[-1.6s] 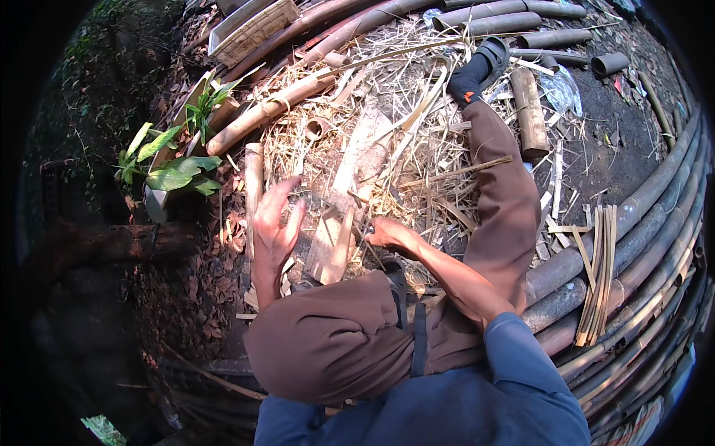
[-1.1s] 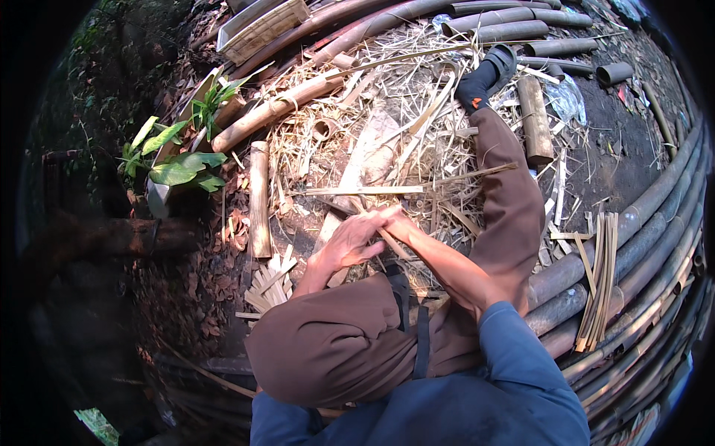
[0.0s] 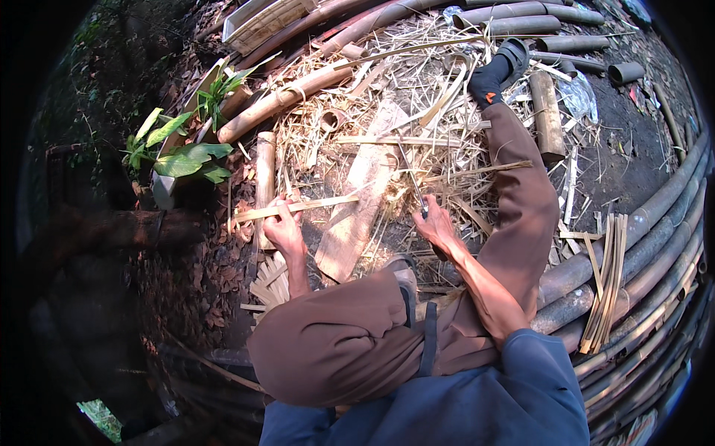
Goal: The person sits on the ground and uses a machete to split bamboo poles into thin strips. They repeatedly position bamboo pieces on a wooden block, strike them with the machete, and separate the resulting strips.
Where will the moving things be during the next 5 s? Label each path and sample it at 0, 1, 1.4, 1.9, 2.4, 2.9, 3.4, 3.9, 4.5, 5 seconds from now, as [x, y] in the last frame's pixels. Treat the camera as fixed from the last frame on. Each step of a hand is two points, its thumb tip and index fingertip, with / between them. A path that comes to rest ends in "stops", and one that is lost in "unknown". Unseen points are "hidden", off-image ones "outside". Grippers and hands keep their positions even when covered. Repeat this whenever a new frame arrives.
machete with black handle: [416, 190] [367, 227] [368, 230] [379, 221] [379, 225] [373, 233] [383, 229] [356, 210] [357, 235] [409, 147]
pale flat bamboo strip: [294, 207] [312, 226] [303, 225] [298, 209] [312, 230] [300, 237] [296, 196] [341, 194] [347, 181] [366, 203]
left hand: [278, 203]/[283, 198] [291, 224]/[306, 221] [291, 217]/[298, 210] [263, 202]/[272, 198] [303, 219]/[322, 225] [292, 223]/[310, 229] [337, 205]/[335, 198] [336, 256]/[339, 248] [337, 241]/[346, 251] [338, 269]/[350, 279]
right hand: [417, 217]/[420, 206] [376, 249]/[387, 251] [389, 240]/[399, 246] [390, 238]/[401, 247] [381, 249]/[385, 250] [386, 255]/[393, 255] [393, 248]/[401, 249] [387, 215]/[398, 207] [391, 244]/[401, 230] [423, 168]/[434, 165]

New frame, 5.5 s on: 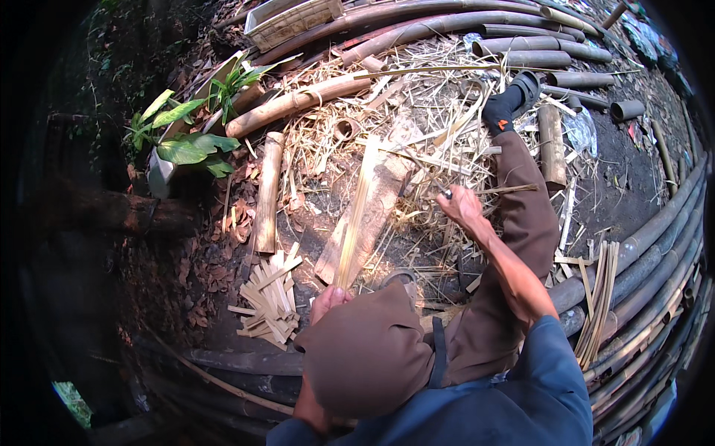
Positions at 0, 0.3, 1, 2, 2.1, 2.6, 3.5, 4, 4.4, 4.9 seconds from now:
machete with black handle: [436, 185] [400, 207] [414, 220] [414, 220] [414, 220] [414, 220] [407, 193] [388, 190] [389, 188] [384, 185]
pale flat bamboo strip: [356, 217] [380, 207] [458, 155] hidden hidden hidden hidden hidden hidden hidden
pale flat bamboo strip: [417, 157] [417, 157] [417, 157] [417, 157] [409, 153] [393, 174] [332, 200] [377, 205] stops
left hand: [346, 282]/[355, 293] [358, 268]/[365, 277] [419, 247]/[421, 256] [392, 262]/[395, 263] [387, 263]/[392, 265] [354, 159]/[360, 158] [326, 192]/[352, 197] [370, 199]/[386, 210] [374, 197]/[391, 209] [374, 199]/[392, 208]
right hand: [444, 199]/[452, 201] [413, 215]/[428, 195] [460, 191]/[444, 189] [455, 168]/[451, 161] [456, 171]/[453, 163] [459, 193]/[456, 185] [424, 238]/[421, 206] [410, 218]/[389, 224] [412, 217]/[395, 228] [404, 228]/[394, 200]

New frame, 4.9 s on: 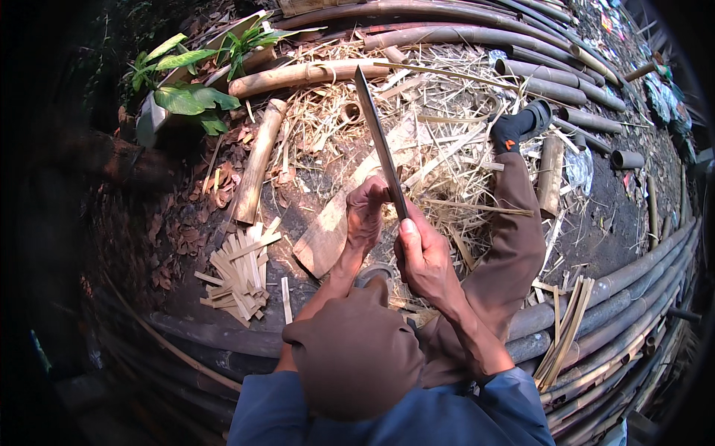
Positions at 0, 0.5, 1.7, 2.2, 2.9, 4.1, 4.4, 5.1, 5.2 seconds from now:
machete with black handle: [391, 178] [386, 169] [332, 222] [347, 214] [381, 223] [384, 238] stops
pale flat bamboo strip: [385, 195] [389, 188] [343, 208] [339, 205] [332, 201] [327, 218] [342, 245] [593, 314] [584, 327]
left hand: [377, 190]/[390, 203] [379, 194]/[395, 205] [306, 201]/[318, 216] [321, 194]/[329, 206] [317, 185]/[328, 197] [281, 196]/[298, 196] [322, 191]/[331, 203] [393, 231]/[396, 224] [395, 237]/[399, 230]
right hand: [405, 226]/[398, 196] [402, 226]/[400, 192] [372, 242]/[373, 247] [376, 234]/[377, 244] [389, 241]/[388, 252] [389, 248]/[384, 229] [386, 282]/[377, 260] [566, 348]/[578, 340] [559, 361]/[571, 356]

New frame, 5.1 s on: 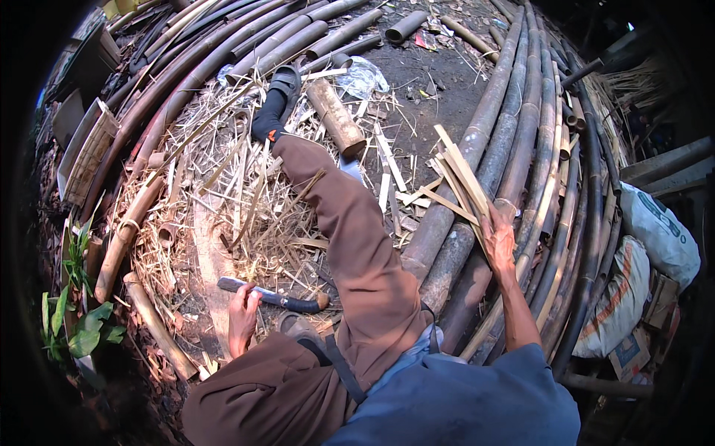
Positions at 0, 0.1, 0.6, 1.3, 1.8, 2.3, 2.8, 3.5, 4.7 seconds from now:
pale flat bamboo strip: [467, 178] [477, 190] hidden hidden hidden hidden hidden hidden hidden
left hand: [252, 294]/[253, 285] [259, 295]/[259, 286] [259, 303]/[257, 297] [275, 322]/[270, 317] [286, 318]/[286, 318] [278, 348]/[283, 351] [264, 345]/[266, 342] [213, 262]/[211, 256] [187, 250]/[162, 229]
right hand: [483, 219]/[486, 203] [494, 230]/[500, 216] [458, 219]/[485, 186] [450, 182]/[455, 168] [426, 166]/[426, 154] [443, 159]/[442, 153] [345, 232]/[343, 227] [300, 167]/[302, 162] [195, 200]/[211, 183]

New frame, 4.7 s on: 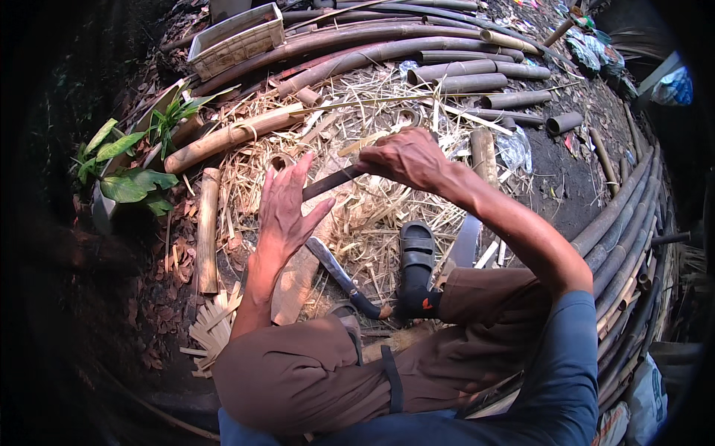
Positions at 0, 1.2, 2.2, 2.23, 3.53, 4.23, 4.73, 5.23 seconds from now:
machete with black handle: [342, 279] [376, 261] [409, 181] [398, 192] [311, 265] [312, 245] [287, 259] [285, 269]
dark-skinned bamboo slat: [332, 181] [225, 250] [243, 267] [243, 263] [267, 238] [248, 228] [280, 234] [275, 244]
left hand: [326, 202]/[314, 167] [248, 258]/[247, 248] [240, 268]/[237, 258] [238, 260]/[236, 250] [199, 238]/[223, 228] [258, 219]/[250, 214] [289, 272]/[289, 259] [275, 267]/[287, 262]
right hand: [364, 166]/[384, 162] [403, 256]/[398, 246] [403, 198]/[405, 192] [392, 211]/[398, 202] [318, 276]/[321, 283] [321, 271]/[331, 274] [325, 261]/[334, 249] [324, 268]/[335, 257]

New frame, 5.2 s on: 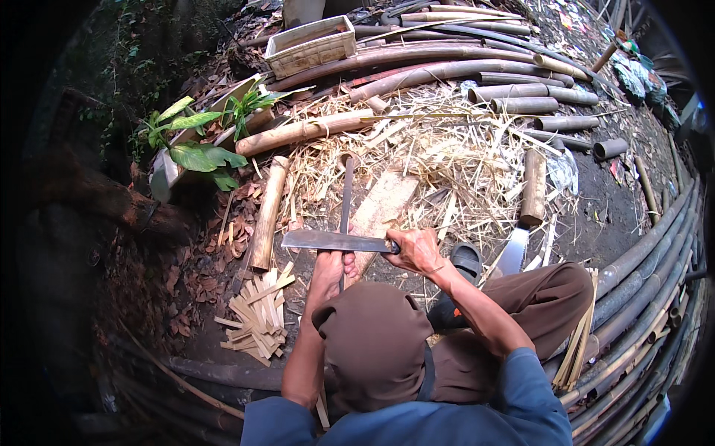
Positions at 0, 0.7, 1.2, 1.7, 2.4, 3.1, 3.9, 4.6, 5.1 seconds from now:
machete with black handle: [351, 242] [410, 237] [340, 242] [345, 243] [343, 236] [401, 185] [420, 210] [386, 202] [382, 205]
dark-skinned bamboo slat: [345, 217] [327, 215] [337, 220] [339, 217] [338, 238] [341, 255] [329, 219] [354, 210] [379, 223]
left hand: [342, 238]/[353, 237] [334, 206]/[338, 203] [290, 207]/[304, 224] [293, 207]/[306, 216] [339, 236]/[346, 227] [340, 289]/[345, 273] [332, 208]/[331, 198] [366, 210]/[364, 200] [387, 229]/[382, 220]
right hand: [385, 250]/[397, 242] [411, 262]/[422, 266] [358, 265]/[365, 273] [363, 267]/[369, 272] [379, 245]/[388, 237] [416, 207]/[423, 209] [418, 243]/[419, 251] [397, 226]/[388, 214] [401, 224]/[392, 246]

